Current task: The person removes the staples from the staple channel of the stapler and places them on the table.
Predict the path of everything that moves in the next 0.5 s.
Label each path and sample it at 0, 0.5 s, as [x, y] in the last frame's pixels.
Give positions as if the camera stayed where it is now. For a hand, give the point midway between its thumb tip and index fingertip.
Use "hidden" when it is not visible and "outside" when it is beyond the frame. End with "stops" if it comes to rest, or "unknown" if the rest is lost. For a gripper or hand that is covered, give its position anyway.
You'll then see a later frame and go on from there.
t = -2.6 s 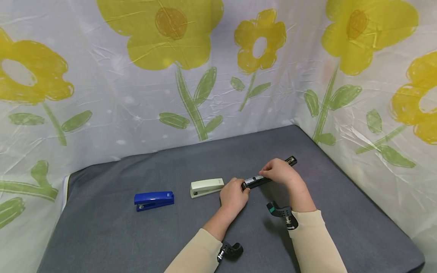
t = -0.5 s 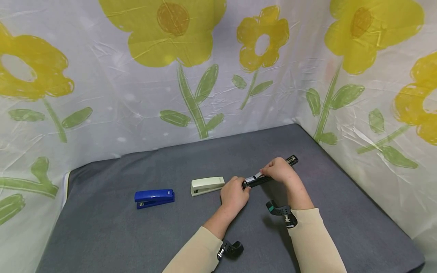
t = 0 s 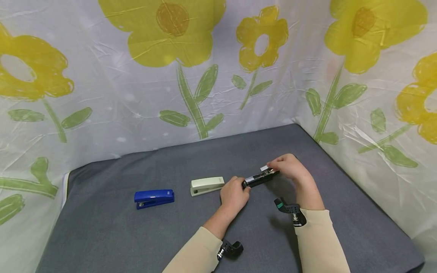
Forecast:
short silver staple strip: [264, 168] [273, 165]

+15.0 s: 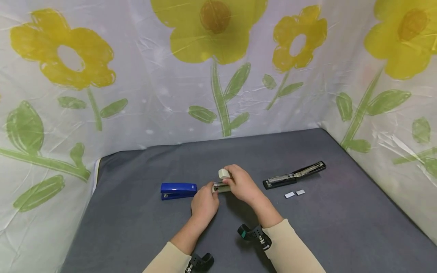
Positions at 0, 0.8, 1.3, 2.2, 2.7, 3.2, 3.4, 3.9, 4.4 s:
cream white stapler: [225, 184] [234, 184] [240, 182] [245, 181] [245, 182] [244, 182] [241, 183] [236, 185] [234, 186]
right hand: [218, 175] [232, 166] [247, 163] [264, 171] [262, 163] [241, 167] [232, 173] [231, 180] [231, 184]

